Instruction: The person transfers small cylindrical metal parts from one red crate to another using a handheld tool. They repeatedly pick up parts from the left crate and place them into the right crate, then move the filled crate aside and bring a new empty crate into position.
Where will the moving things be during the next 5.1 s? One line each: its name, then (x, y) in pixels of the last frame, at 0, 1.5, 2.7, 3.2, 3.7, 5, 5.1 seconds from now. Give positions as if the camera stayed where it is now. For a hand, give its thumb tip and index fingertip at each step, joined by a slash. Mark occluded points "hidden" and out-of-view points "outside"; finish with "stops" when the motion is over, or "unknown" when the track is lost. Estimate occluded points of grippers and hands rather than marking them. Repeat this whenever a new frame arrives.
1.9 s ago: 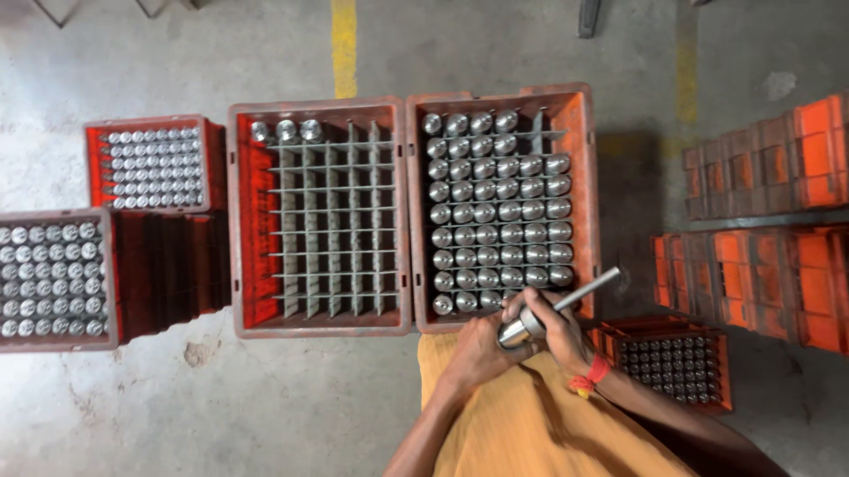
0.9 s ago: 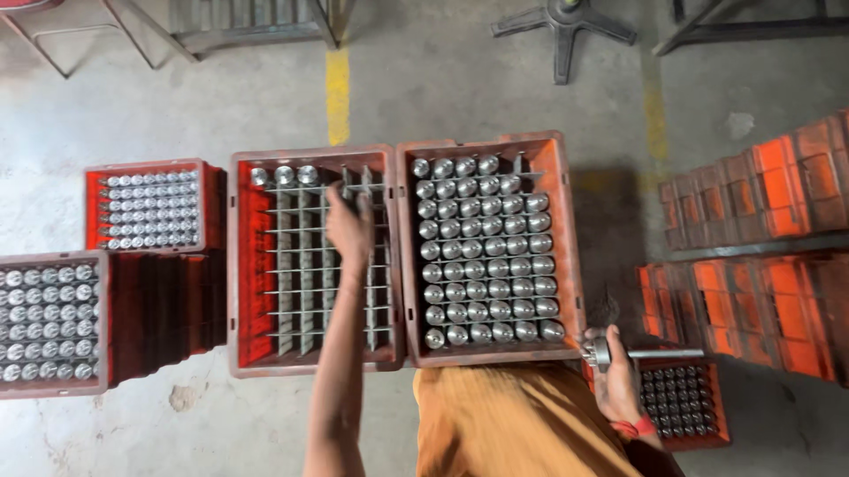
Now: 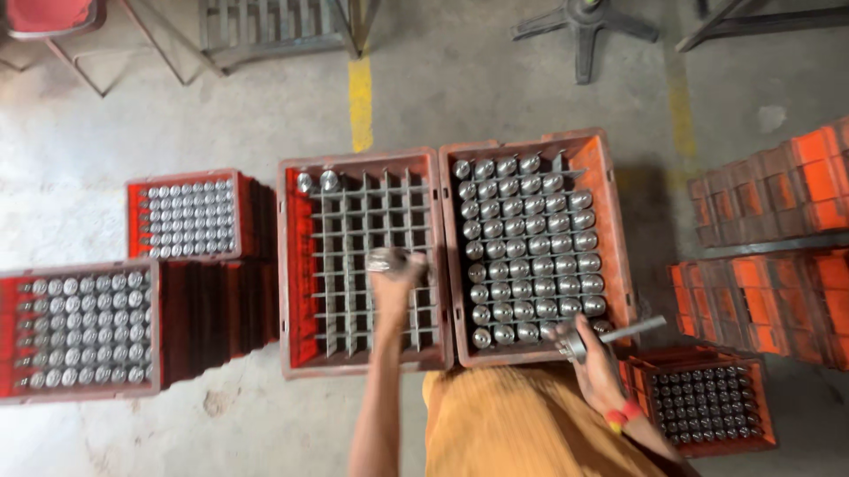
metal gauge tool with rod handle: (597, 339) (668, 339) (580, 328) (579, 330) (685, 324) (642, 371) (631, 359)
shiny cylindrical metal part: (385, 261) (554, 163) stops
shiny cylindrical metal part: (329, 180) (329, 180) (472, 317) (550, 351) (560, 193) (578, 185) (578, 185)
shiny cylindrical metal part: (305, 182) (305, 182) (305, 182) (305, 182) (305, 182) (300, 206) (311, 252)
left hand: (422, 257)/(410, 258) (500, 199)/(493, 186) (496, 317)/(484, 312) (564, 369)/(553, 341) (568, 207)/(554, 183) (307, 220)/(276, 203) (342, 259)/(297, 246)
right hand: (582, 321)/(564, 330) (659, 319)/(638, 325) (562, 311)/(544, 326) (559, 314)/(545, 336) (674, 301)/(655, 306) (629, 347)/(607, 351) (617, 338)/(600, 337)

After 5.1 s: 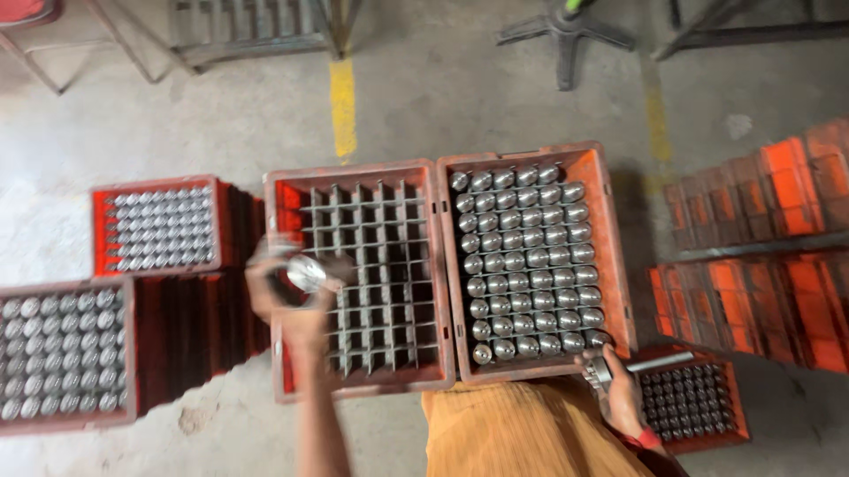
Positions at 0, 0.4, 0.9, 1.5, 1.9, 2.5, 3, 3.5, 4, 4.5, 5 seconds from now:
metal gauge tool with rod handle: (624, 368) (569, 347) (592, 365) (701, 356) (672, 375) (559, 439) (543, 384) (632, 396) (681, 372) (681, 389) (723, 443)
red crate with divider grid: (533, 262) (533, 262) (533, 262) (533, 262) (533, 262) (537, 260) (527, 257) (575, 314) (591, 353) (588, 350) (626, 424)
shiny cylindrical metal part: (306, 273) (517, 381) (563, 385) (566, 185) (575, 187) (575, 187) (575, 187) (575, 187) (575, 187) (575, 187) hidden
left hand: (339, 279)/(291, 267) (530, 381)/(515, 372) (584, 395)/(563, 369) (565, 203)/(559, 170) (539, 259)/(532, 240) (511, 397)/(499, 357) (481, 386)/(491, 360) (590, 431)/(597, 421) (492, 302)/(460, 303) (472, 287)/(452, 293) (501, 372)/(480, 376)
right hand: (609, 348)/(593, 347) (554, 329)/(538, 351) (573, 344)/(558, 368) (694, 333)/(672, 334) (662, 352)/(640, 351) (539, 421)/(526, 433) (541, 359)/(525, 357) (605, 382)/(591, 382) (661, 389)/(672, 400) (659, 404)/(666, 394) outside

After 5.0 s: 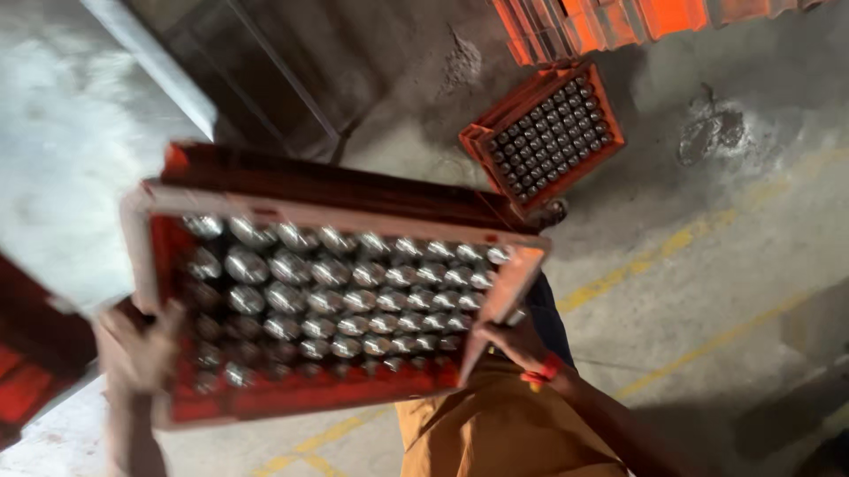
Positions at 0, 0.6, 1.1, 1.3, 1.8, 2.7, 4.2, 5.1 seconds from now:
metal gauge tool with rod handle: (557, 189) (625, 189) (642, 117) (647, 113) (521, 254) (221, 299) (257, 41) outside
red crate with divider grid: (332, 298) (537, 213) (558, 156) (569, 150) (553, 142) stops
red crate with divider grid: (33, 344) (33, 344) (33, 344) (33, 344) (33, 344) (33, 344) (35, 102) (47, 142)
left hand: (183, 297)/(169, 311) (472, 245)/(465, 245) (502, 192)/(495, 198) (514, 189)/(507, 195) (530, 244)/(523, 244) (199, 349)/(178, 314) (93, 301)/(49, 287) (90, 323)/(44, 315)
right hand: (482, 330)/(484, 321) (610, 201)/(614, 195) (623, 129)/(634, 110) (632, 124)/(640, 113) (557, 220)/(563, 222) (246, 302)/(276, 293) (246, 76)/(286, 64) outside/(308, 4)

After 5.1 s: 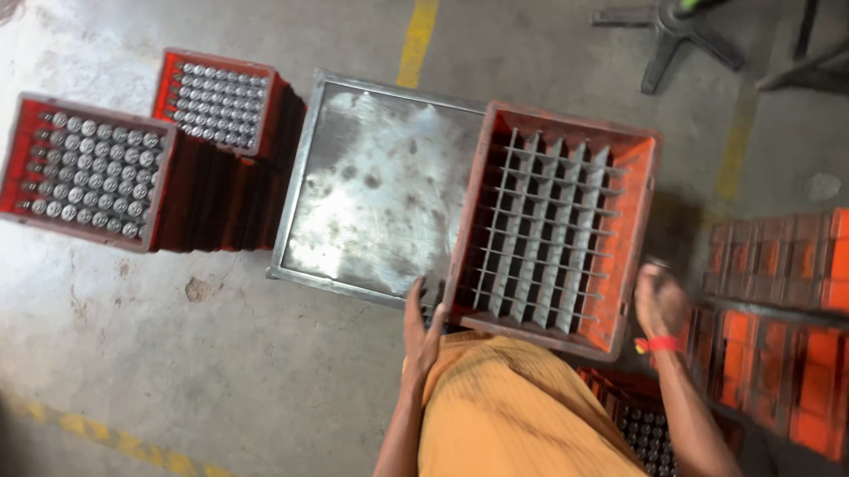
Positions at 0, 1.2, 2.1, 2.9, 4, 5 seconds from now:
metal gauge tool with rod handle: (655, 268) (238, 223) hidden (411, 360) (348, 342) (505, 346)
red crate with divider grid: (88, 172) (102, 170) (162, 209) (281, 274) (380, 210) (390, 200)
left hand: (443, 305)/(421, 279) (225, 362)/(233, 369) (135, 198)/(115, 187) (234, 230)/(229, 229) (439, 136)/(426, 116) (268, 261)/(249, 244)
right hand: (650, 260)/(646, 283) (204, 202)/(232, 211) (252, 280)/(265, 287) (383, 360)/(399, 350) (344, 312)/(344, 315) (507, 317)/(487, 327)

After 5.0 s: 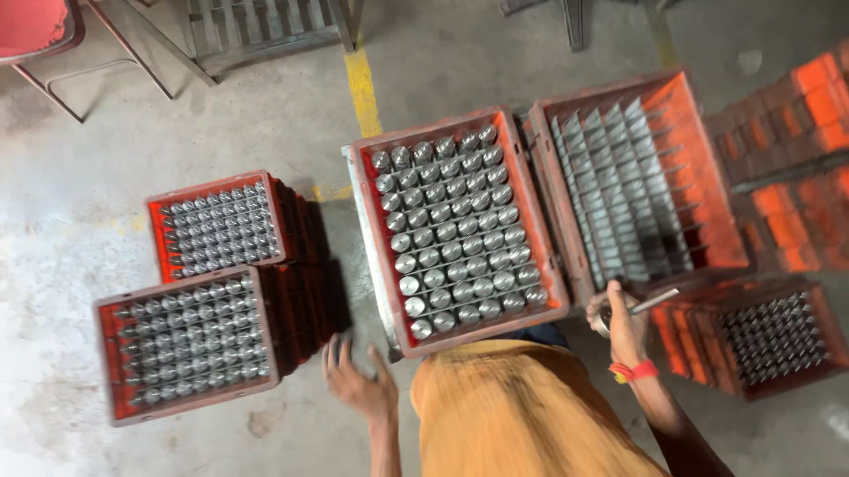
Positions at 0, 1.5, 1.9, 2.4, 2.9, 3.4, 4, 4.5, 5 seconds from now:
metal gauge tool with rod handle: (626, 311) (676, 177) (677, 174) (667, 177) (667, 171) (673, 169) (653, 289) (623, 299) (621, 319)
red crate with divider grid: (637, 186) (589, 188) (596, 189) (595, 193) (599, 189) (616, 185) stops
red crate with divider grid: (458, 232) (434, 227) (441, 224) (439, 230) (440, 226) (450, 223) stops
left hand: (373, 346)/(347, 338) (368, 303)/(348, 315) (374, 305)/(355, 321) (371, 303)/(348, 316) (372, 300)/(354, 312) (387, 302)/(339, 311) (498, 318)/(495, 289) (496, 313)/(515, 291) (525, 325)/(517, 301)
right hand: (613, 284)/(596, 304) (651, 196)/(648, 165) (654, 195)/(650, 165) (645, 198)/(656, 161) (642, 194)/(658, 156) (671, 171)/(677, 133) (636, 271)/(631, 290) (610, 282)/(596, 294) (605, 304)/(591, 303)

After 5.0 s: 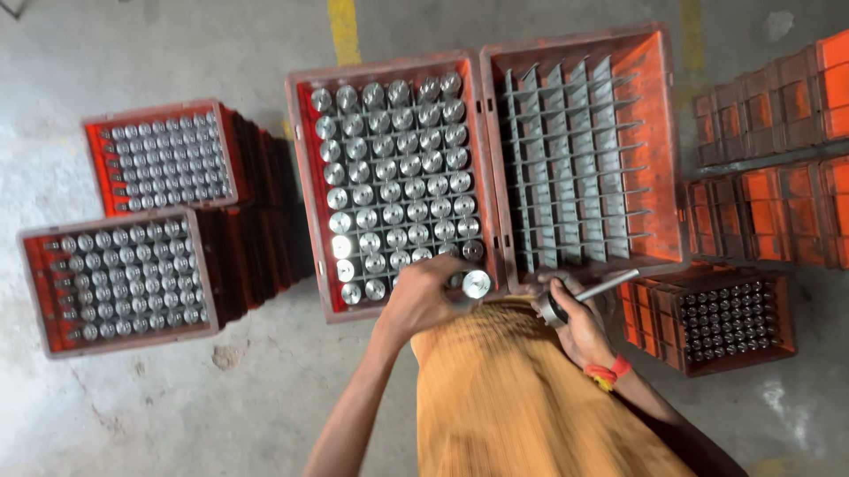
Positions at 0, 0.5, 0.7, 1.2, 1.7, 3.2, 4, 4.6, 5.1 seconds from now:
metal gauge tool with rod handle: (570, 299) (556, 281) (564, 261) (622, 249) (604, 243) (607, 260) (609, 237) (615, 244) (587, 250)
shiny cylindrical metal part: (475, 284) (486, 302) (514, 293) (588, 276) (582, 271) (536, 265) stops
shiny cylindrical metal part: (472, 250) (472, 250) (472, 250) (472, 250) (472, 250) (439, 262) (588, 272) (534, 260) (534, 260)
left hand: (471, 297)/(466, 272) (496, 308)/(485, 290) (527, 302)/(510, 287) (589, 285)/(571, 276) (586, 284)/(568, 268) (475, 260)/(456, 254) (611, 285)/(581, 266) (494, 286)/(498, 272) (454, 238)/(432, 221)
right hand: (557, 282)/(543, 280) (539, 267)/(529, 262) (551, 243)/(539, 238) (608, 226)/(600, 224) (581, 231)/(574, 228) (591, 248)/(580, 244) (590, 224)/(581, 215) (599, 230)/(592, 221) (570, 239)/(563, 227)

